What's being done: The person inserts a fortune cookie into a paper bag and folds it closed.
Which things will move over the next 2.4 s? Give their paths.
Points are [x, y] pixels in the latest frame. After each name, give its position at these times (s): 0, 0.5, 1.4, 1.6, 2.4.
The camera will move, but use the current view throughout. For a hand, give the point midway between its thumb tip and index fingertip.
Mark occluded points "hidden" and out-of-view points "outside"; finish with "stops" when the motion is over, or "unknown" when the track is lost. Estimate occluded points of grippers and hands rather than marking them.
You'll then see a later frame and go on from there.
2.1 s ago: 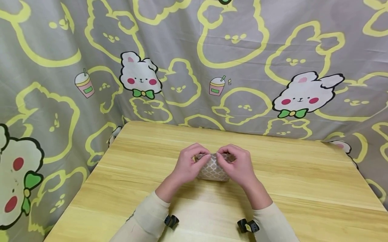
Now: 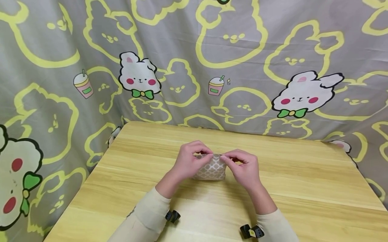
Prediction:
left hand: [213, 156] [208, 158] [198, 155] [198, 154] [199, 144]
right hand: [223, 159] [224, 159] [230, 157] [231, 157] [225, 162]

